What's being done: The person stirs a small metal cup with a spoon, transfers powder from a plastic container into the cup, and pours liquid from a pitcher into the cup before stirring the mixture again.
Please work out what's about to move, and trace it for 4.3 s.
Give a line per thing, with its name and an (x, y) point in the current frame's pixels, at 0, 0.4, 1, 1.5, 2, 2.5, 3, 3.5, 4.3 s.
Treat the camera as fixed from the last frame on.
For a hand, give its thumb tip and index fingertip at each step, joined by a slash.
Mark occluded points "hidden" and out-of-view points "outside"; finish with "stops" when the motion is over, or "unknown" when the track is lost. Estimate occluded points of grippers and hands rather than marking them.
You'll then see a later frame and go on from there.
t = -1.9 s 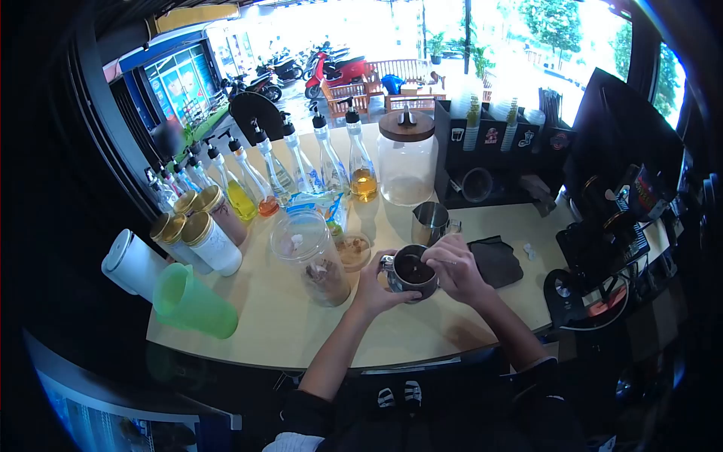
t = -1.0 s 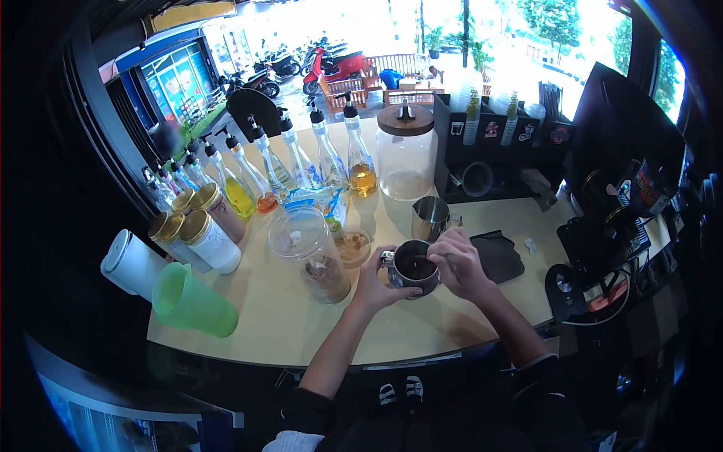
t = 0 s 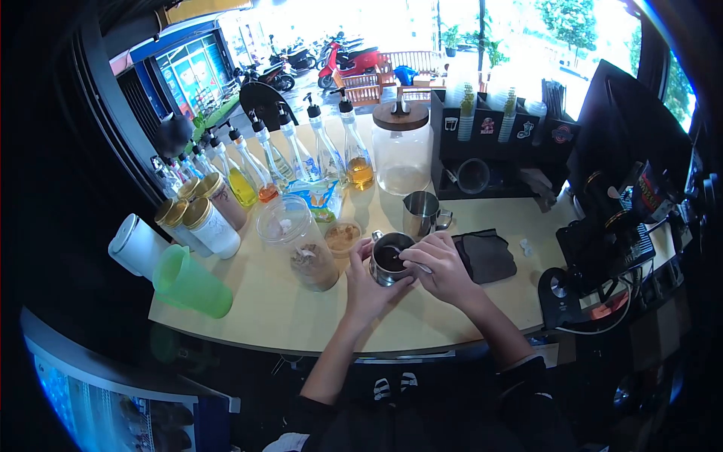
metal spoon: (411, 262) (413, 255) (412, 250) (409, 247) (404, 248) stops
left hand: (411, 276)/(370, 237) (394, 286)/(373, 227) (393, 276)/(368, 220) (401, 279)/(376, 220) (394, 273)/(372, 220) stops
right hand: (410, 263)/(408, 257) (411, 259)/(408, 251) (408, 252)/(405, 247) (409, 246)/(406, 242) (404, 248)/(402, 244) (402, 244)/(401, 242) (398, 248)/(397, 242) (394, 252)/(394, 248) (399, 250)/(399, 247)

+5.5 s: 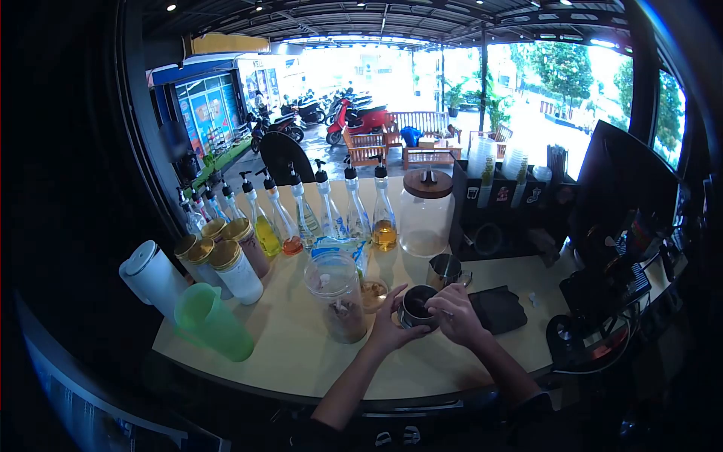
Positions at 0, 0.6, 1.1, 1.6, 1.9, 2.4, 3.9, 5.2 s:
metal spoon: (432, 307) (438, 307) (439, 312) (438, 306) (439, 304) (442, 301) (442, 314) (479, 290)
right hand: (430, 309)/(429, 305) (436, 308)/(436, 306) (435, 315)/(436, 309) (436, 309)/(435, 304) (437, 306)/(437, 303) (439, 299)/(440, 296) (444, 318)/(442, 311) (494, 290)/(484, 285)

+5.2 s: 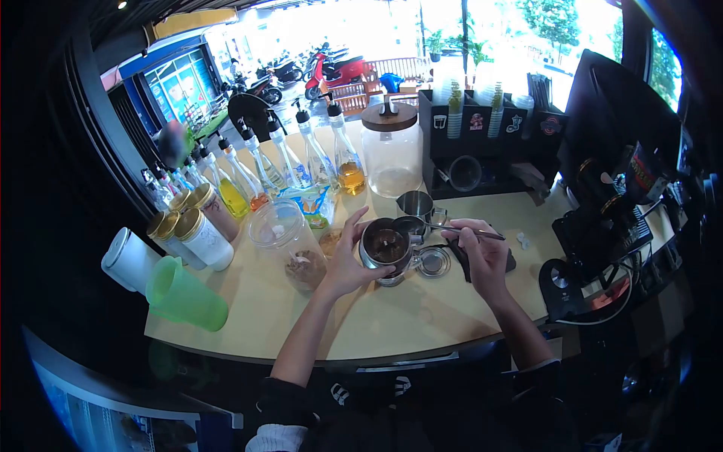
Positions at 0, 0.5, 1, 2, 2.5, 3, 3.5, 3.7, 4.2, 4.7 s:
metal spoon: (443, 228) (421, 239) (411, 236) (416, 221) (414, 222) (459, 260) (442, 293) stops
left hand: (393, 268)/(365, 204) (394, 270)/(369, 202) (388, 268)/(370, 203) (391, 266)/(376, 207) (387, 265)/(365, 205) (390, 258)/(348, 207) (394, 269)/(353, 217) (396, 270)/(356, 218) stops
right hand: (463, 228)/(450, 222) (429, 246)/(422, 234) (421, 226)/(411, 230) (416, 218)/(411, 222) (419, 219)/(413, 219) (466, 265)/(466, 261) (452, 297)/(445, 292) (449, 243)/(447, 229) (436, 201)/(435, 208) (427, 175)/(433, 183)

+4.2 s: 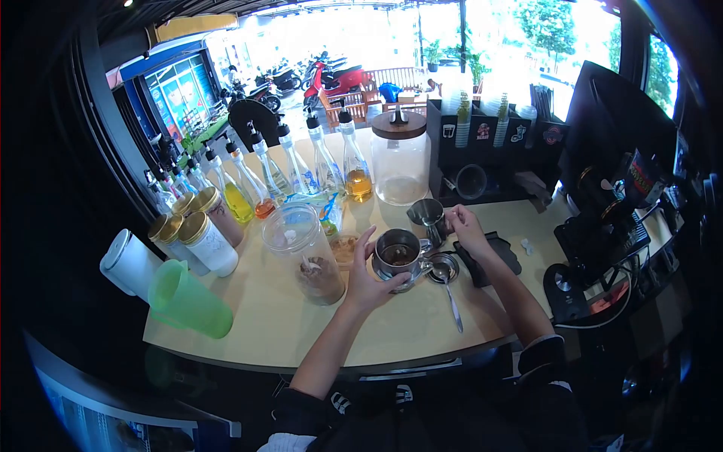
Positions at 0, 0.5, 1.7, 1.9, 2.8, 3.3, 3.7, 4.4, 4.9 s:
steel pitcher with handle: (427, 220) (430, 211) (414, 212) (414, 212) (406, 214) (419, 211) (425, 217) (406, 224) (420, 223)
right hand: (445, 208)/(444, 215) (441, 182)/(446, 190) (416, 192)/(433, 187) (416, 194)/(431, 187) (408, 196)/(424, 188) (421, 192)/(440, 188) (428, 196)/(447, 192) (411, 205)/(429, 198) (429, 202)/(446, 197)

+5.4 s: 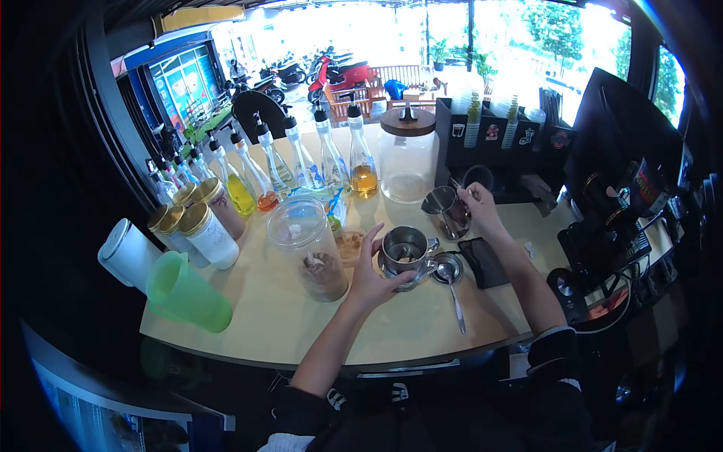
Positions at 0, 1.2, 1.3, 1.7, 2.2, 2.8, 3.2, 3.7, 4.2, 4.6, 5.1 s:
metal spoon: (454, 297) (455, 299) (459, 294) (467, 230) (436, 230) (430, 230) (427, 222) (423, 219) (437, 218) (436, 227) (433, 222)
left hand: (413, 273)/(380, 221) (415, 273)/(380, 221) (414, 272)/(380, 221) (413, 271)/(381, 215) (405, 271)/(383, 202) (404, 271)/(394, 201) (401, 270)/(394, 202) (404, 270)/(395, 203) (405, 265)/(390, 204) (408, 268)/(395, 205) (406, 269)/(400, 208)
right hand: (458, 185)/(465, 195) (460, 313)/(452, 309) (461, 306)/(453, 302) (482, 229)/(473, 227) (441, 229)/(429, 230) (435, 221)/(427, 224) (429, 210)/(422, 213) (423, 213)/(419, 216) (438, 207)/(432, 209) (433, 222)/(429, 226) (433, 210)/(429, 217)

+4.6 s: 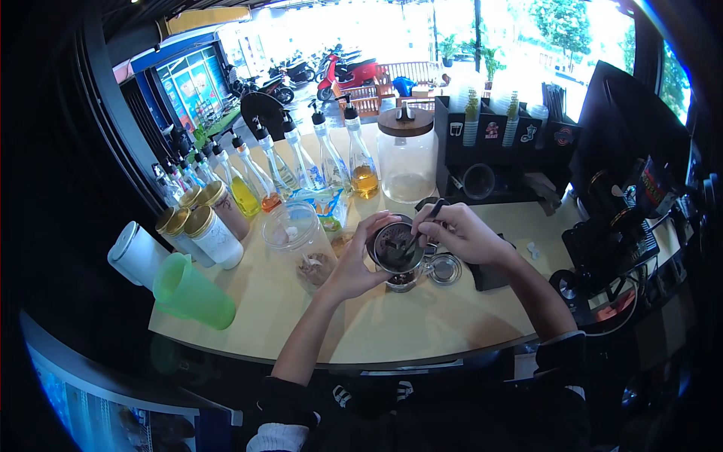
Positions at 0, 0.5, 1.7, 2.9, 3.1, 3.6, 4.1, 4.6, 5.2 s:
metal spoon: (420, 232) (418, 226) (413, 224) (420, 237) (423, 239) (424, 250) (426, 253) (472, 222) (458, 296)
left hand: (400, 270)/(386, 208) (397, 272)/(391, 211) (406, 269)/(377, 208) (411, 273)/(379, 210) (407, 271)/(377, 208) (407, 275)/(381, 210) (402, 275)/(389, 211) (405, 268)/(377, 206) (408, 265)/(370, 210)
right hand: (421, 225)/(417, 230) (422, 213)/(418, 220) (410, 215)/(408, 221) (413, 233)/(415, 232) (414, 241)/(415, 237) (414, 255)/(414, 248) (423, 252)/(421, 258) (500, 216)/(481, 219) (461, 308)/(454, 298)

